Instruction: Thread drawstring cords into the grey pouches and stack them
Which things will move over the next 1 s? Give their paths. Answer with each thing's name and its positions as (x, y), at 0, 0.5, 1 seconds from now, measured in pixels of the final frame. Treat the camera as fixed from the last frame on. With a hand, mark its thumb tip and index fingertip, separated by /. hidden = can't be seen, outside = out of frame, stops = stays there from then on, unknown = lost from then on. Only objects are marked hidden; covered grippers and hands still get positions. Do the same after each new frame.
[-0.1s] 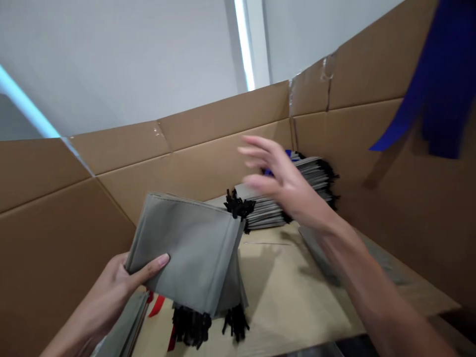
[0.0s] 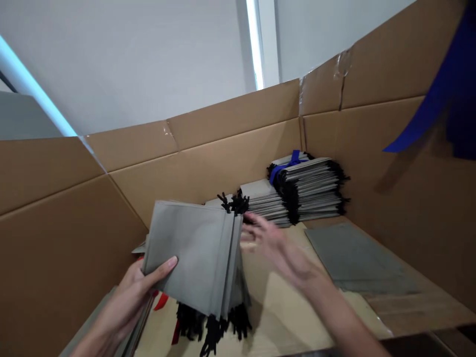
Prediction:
bundle of grey pouches with black drawstrings: (193, 256) (202, 264) (208, 270)
left hand: (177, 259)/(178, 258) (195, 266)/(193, 259) (191, 271)/(184, 274)
right hand: (270, 218)/(247, 210) (215, 254)/(219, 239) (219, 259)/(219, 251)

